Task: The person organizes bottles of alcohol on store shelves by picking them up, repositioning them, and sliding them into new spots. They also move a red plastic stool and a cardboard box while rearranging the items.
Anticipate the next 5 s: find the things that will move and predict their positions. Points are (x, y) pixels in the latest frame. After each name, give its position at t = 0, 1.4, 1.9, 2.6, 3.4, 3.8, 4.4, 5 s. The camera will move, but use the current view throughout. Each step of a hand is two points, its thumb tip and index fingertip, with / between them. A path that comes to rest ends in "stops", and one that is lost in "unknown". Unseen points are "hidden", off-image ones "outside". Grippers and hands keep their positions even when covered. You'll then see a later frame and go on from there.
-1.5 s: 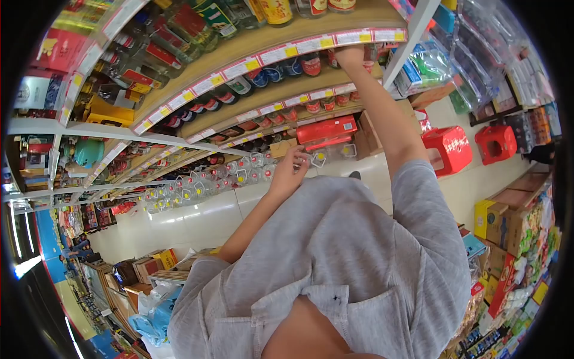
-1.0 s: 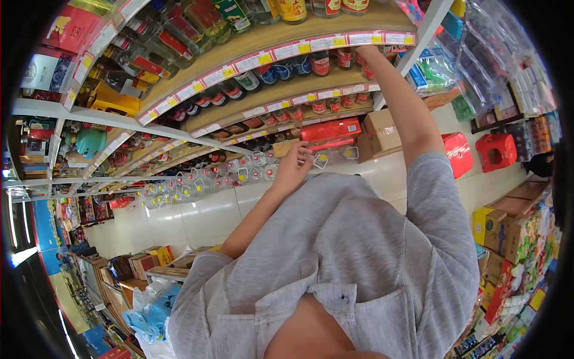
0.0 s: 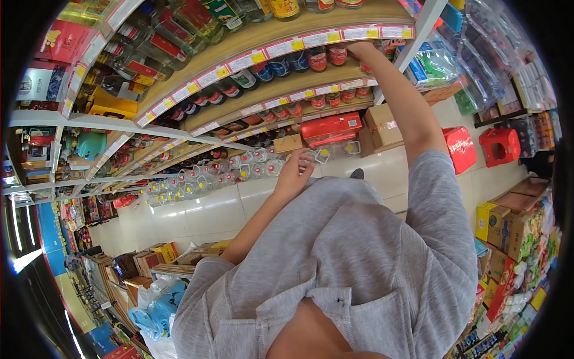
left hand: (313, 166)/(307, 150) (313, 171)/(308, 156) (310, 174)/(304, 159) (291, 123)/(284, 111) (253, 77)/(262, 70) (247, 86)/(249, 81) (247, 92)/(240, 87) (243, 102)/(239, 93)
right hand: (335, 34)/(341, 22) (352, 43)/(363, 47) (358, 48)/(364, 41) (294, 120)/(283, 122) (347, 142)/(338, 144) (342, 147)/(334, 149) (317, 152)/(311, 154) (260, 185)/(257, 186)

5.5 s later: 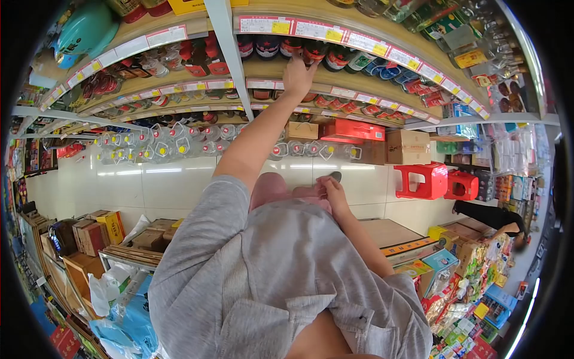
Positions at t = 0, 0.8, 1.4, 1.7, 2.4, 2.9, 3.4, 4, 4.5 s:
left hand: (317, 62)/(300, 52) (320, 62)/(300, 54) (312, 161)/(314, 150) (291, 138)/(310, 134) (276, 143)/(284, 145) (248, 192)/(241, 188) (232, 184)/(224, 184) (213, 208)/(211, 194) (201, 200)/(202, 197)
right hand: (324, 180)/(317, 181) (307, 198)/(304, 201) (317, 150)/(299, 150) (277, 160)/(277, 140) (308, 161)/(307, 163) (318, 173)/(320, 175) (314, 182)/(312, 182) (261, 201)/(270, 193) (248, 189)/(265, 177)

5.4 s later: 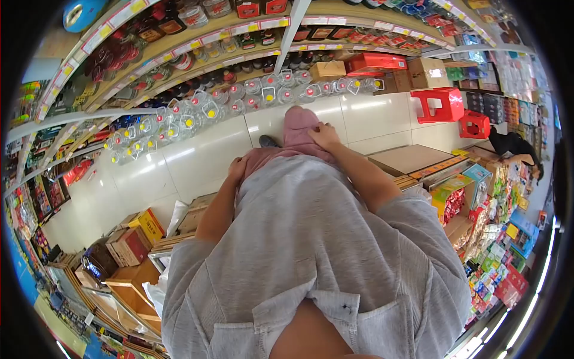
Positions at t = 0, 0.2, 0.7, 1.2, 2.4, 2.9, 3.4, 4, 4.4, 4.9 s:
right hand: (309, 131)/(317, 126) (315, 121)/(321, 118) (312, 108)/(318, 106) (315, 101)/(321, 100) (316, 104)/(323, 103) (318, 106)/(325, 105) (304, 86)/(305, 78) outside outside outside

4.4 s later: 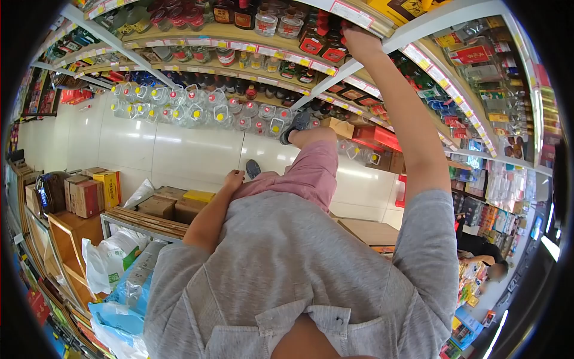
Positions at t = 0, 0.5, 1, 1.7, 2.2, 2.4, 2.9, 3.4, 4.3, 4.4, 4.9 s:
left hand: (243, 171)/(241, 173) (243, 171)/(240, 174) (241, 172)/(239, 174) (241, 173)/(240, 177) (240, 175)/(239, 179) (239, 176)/(238, 180) (239, 174)/(238, 178) (236, 176)/(236, 179) (229, 170)/(229, 173) (225, 168)/(224, 170) (204, 195)/(208, 199)
right hand: (349, 40)/(347, 33) (344, 37)/(343, 25) (319, 29)/(326, 20) (315, 30)/(321, 23) (286, 16)/(290, 7) (288, 16)/(293, 10) (286, 18)/(290, 12) (261, 15)/(267, 6) (246, 89)/(249, 75) (240, 117)/(240, 103) (198, 131)/(194, 119)

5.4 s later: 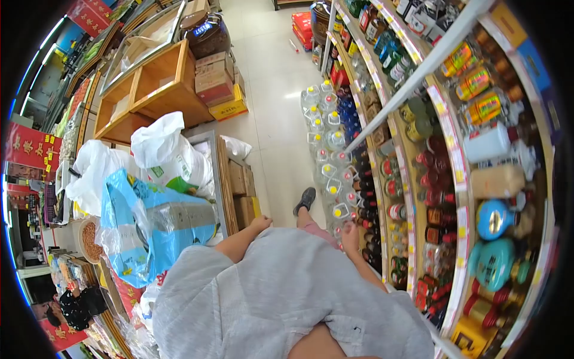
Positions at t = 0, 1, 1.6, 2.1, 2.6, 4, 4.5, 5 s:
left hand: (272, 219)/(267, 221) (247, 148)/(243, 158) (243, 107)/(243, 113) (260, 58)/(258, 64) (287, 47)/(286, 52) (346, 12)/(352, 8) (343, 9)/(349, 8) outside
right hand: (343, 227)/(347, 223) (334, 150)/(334, 154) (317, 92)/(317, 97) (324, 83)/(322, 87) (356, 33)/(357, 35) (351, 16)/(359, 23) (358, 20)/(366, 26) outside

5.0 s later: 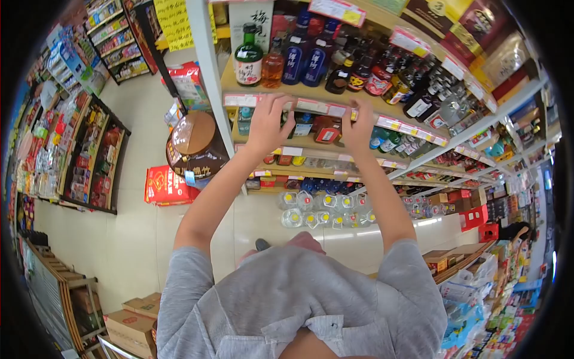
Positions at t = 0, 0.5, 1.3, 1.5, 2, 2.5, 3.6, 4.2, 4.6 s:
left hand: (290, 114)/(291, 99) (336, 96)/(331, 77) (353, 92)/(350, 65) (351, 93)/(348, 65) (350, 93)/(348, 65) (350, 94)/(349, 65) (350, 95)/(345, 69) (346, 94)/(345, 70) (345, 94)/(345, 72)
right hand: (346, 109)/(350, 99) (338, 85)/(351, 78) (354, 83)/(353, 75) (353, 84)/(353, 76) (354, 84)/(355, 75) (355, 85)/(355, 76) (357, 86)/(355, 77) (341, 86)/(352, 76) (340, 87)/(353, 76)

